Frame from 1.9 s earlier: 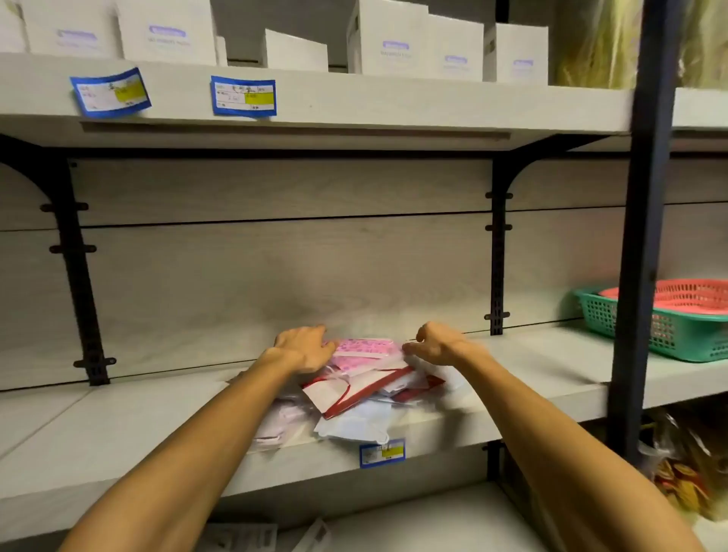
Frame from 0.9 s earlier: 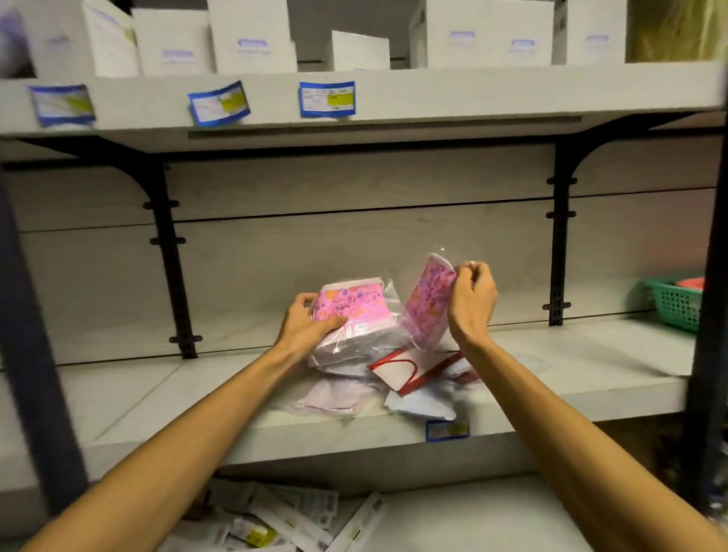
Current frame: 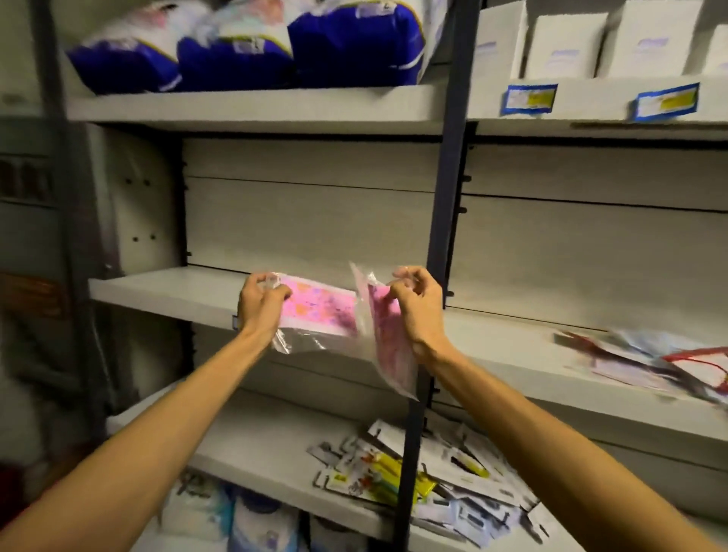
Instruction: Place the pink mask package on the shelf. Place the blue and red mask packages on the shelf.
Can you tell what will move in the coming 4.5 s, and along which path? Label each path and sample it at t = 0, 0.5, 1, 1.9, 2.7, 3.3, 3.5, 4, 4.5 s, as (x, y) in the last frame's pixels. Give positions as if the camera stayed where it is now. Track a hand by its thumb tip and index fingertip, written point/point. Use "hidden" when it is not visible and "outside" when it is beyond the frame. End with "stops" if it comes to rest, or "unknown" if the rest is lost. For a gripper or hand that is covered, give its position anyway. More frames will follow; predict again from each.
pink patterned mask package: (317, 306) (245, 284) (220, 282) hidden hidden hidden hidden hidden hidden
pink patterned mask package: (389, 332) (300, 287) (258, 290) (219, 284) stops
dark red mask package: (702, 365) (702, 365) (702, 365) (702, 365) (702, 365) (702, 365) (688, 356) outside outside
blue patterned mask package: hidden hidden hidden hidden hidden hidden hidden (705, 347) (711, 330)
left hand: (291, 291)/(277, 278) (225, 273)/(211, 263) (210, 281)/(193, 271) (209, 275)/(202, 265) (413, 307)/(420, 285) (609, 352)/(618, 319) (625, 331)/(629, 303) (679, 336)/(684, 330) (688, 325)/(668, 331)
right hand: (396, 293)/(394, 279) (319, 260)/(328, 252) (280, 274)/(287, 272) (239, 270)/(258, 258) (454, 329)/(454, 293) (680, 380)/(721, 366) (671, 358)/(704, 351) outside outside

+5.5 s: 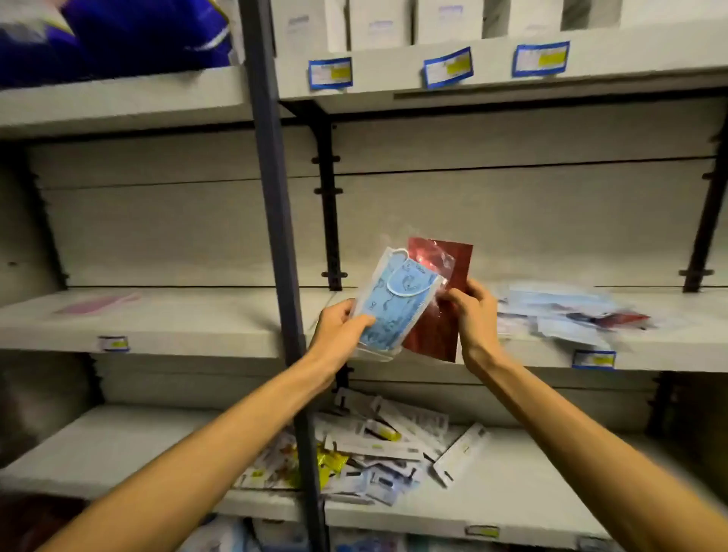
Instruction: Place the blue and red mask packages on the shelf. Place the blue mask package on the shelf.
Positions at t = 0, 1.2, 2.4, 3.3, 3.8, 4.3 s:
dark red mask package: (441, 302) (202, 300) (216, 311) stops
blue patterned mask package: (396, 300) (138, 310) (157, 304) stops
left hand: (371, 321)/(375, 306) (118, 311)/(110, 301) (163, 312)/(175, 299) (341, 357)/(350, 346) (458, 304)/(462, 296) (508, 286)/(510, 277)
right hand: (442, 298)/(438, 288) (198, 286)/(200, 285) (195, 303)/(207, 296) (425, 342)/(419, 310) (535, 295)/(548, 258) (570, 295)/(593, 255)

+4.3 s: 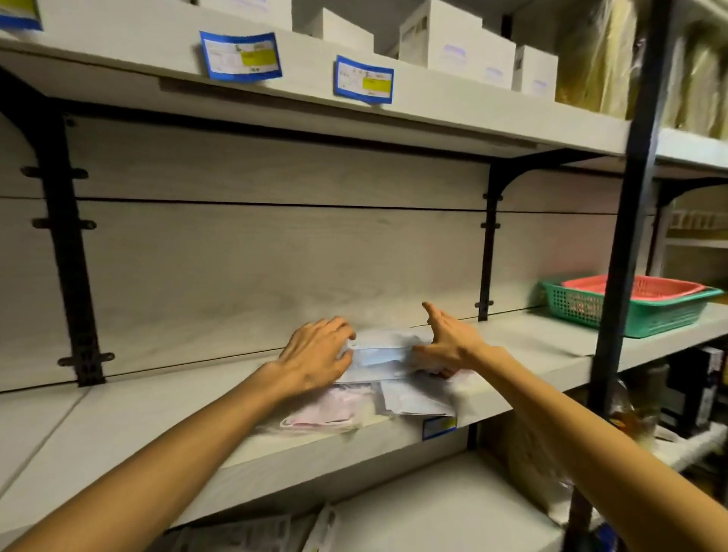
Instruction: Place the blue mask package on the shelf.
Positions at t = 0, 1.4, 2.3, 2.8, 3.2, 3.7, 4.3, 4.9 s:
blue patterned mask package: hidden (336, 312) (197, 402) outside outside outside outside outside
blue cartoon-print mask package: hidden (354, 350) (306, 338) outside outside outside outside outside
left hand: (352, 347)/(353, 334) (316, 306)/(325, 317) (176, 430)/(176, 403) outside outside outside outside outside
right hand: (412, 346)/(425, 300) (387, 338)/(400, 334) (338, 337)/(343, 315) outside outside outside outside outside

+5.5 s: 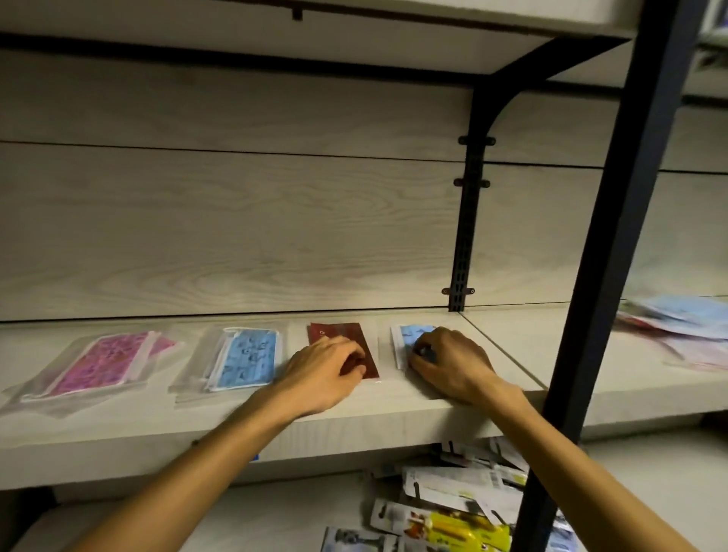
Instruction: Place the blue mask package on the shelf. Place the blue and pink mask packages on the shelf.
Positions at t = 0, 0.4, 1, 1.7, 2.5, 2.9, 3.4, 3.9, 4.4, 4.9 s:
plain light blue mask package: hidden hidden (682, 308) (682, 308) (665, 296) (656, 302) (665, 288) (665, 271) (696, 321) (497, 420)
plain light blue mask package: hidden hidden hidden outside (704, 311) (690, 296) (688, 292) (719, 265) (715, 284) (555, 373)
left hand: (366, 364)/(366, 348) (366, 345)/(356, 312) (711, 456)/(707, 409) (715, 309)/(693, 295) (663, 312)/(631, 285) (634, 293)/(630, 287) (666, 298)/(648, 283) (675, 273)/(646, 269) (717, 325)/(660, 305) (521, 413)/(460, 390)
right hand: (408, 353)/(412, 356) (409, 343)/(406, 323) outside outside outside outside/(719, 273) outside/(720, 273) outside outside (679, 400)/(611, 381)

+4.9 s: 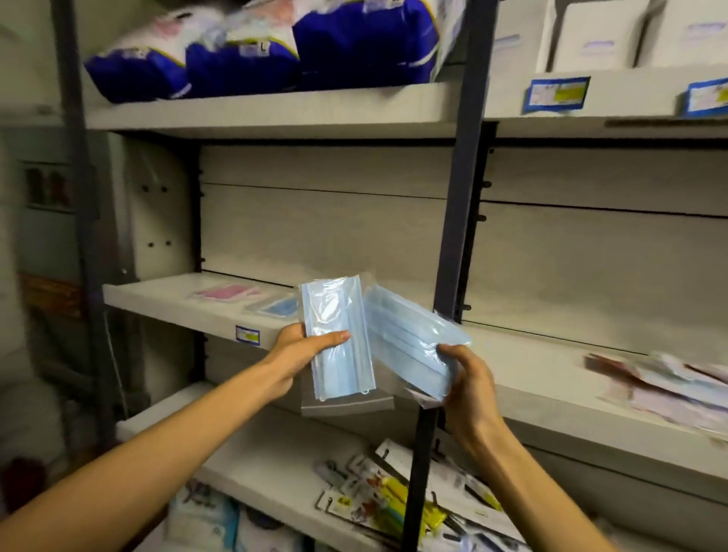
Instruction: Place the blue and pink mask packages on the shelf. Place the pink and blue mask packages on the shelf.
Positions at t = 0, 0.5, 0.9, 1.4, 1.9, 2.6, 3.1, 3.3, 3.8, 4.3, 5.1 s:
plain light blue mask package: (338, 337) (258, 291) (249, 291) (238, 285) (190, 264) hidden hidden hidden hidden hidden hidden
plain light blue mask package: (414, 340) (363, 293) (349, 273) (265, 265) (208, 268) (183, 291) (179, 285) stops
left hand: (347, 335)/(334, 322) (268, 288)/(257, 286) (247, 279)/(243, 281) (231, 268)/(236, 276) (190, 263)/(194, 259) (190, 286)/(191, 284) (210, 281)/(218, 270) (241, 287)/(248, 270) (370, 359)/(383, 328) (582, 418)/(585, 400) (715, 386)/(707, 377)
right hand: (433, 349)/(429, 344) (370, 300)/(373, 296) (347, 285)/(350, 281) (266, 270)/(276, 257) (207, 265)/(221, 270) (211, 289)/(220, 294) (235, 280)/(252, 266) (261, 290)/(280, 269) (414, 356)/(411, 335) (666, 431)/(663, 408) outside

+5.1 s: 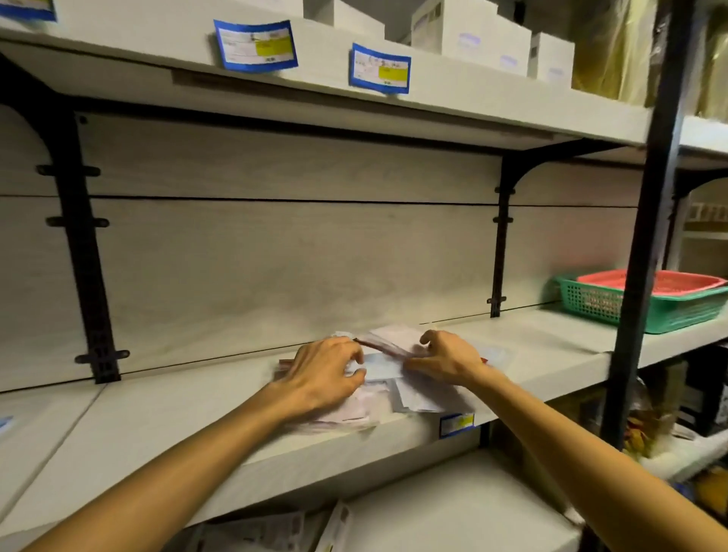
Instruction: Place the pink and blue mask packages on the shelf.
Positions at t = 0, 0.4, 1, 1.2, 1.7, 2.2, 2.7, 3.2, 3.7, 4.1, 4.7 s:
pink patterned mask package: (398, 340) (434, 295) (471, 281) (463, 275) (404, 271) (184, 355) outside outside outside outside outside
plain light blue mask package: hidden (427, 344) (420, 300) (384, 294) (342, 318) outside outside hidden hidden hidden hidden
left hand: (365, 364)/(362, 355) (402, 346)/(405, 323) (391, 295)/(372, 321) (355, 268)/(359, 292) (320, 330)/(315, 322) outside/(16, 507) outside unknown
right hand: (404, 359)/(421, 344) (461, 302)/(452, 310) (478, 303)/(476, 305) (476, 294)/(471, 299) (411, 295)/(412, 296) (233, 397)/(233, 382) outside outside outside outside outside

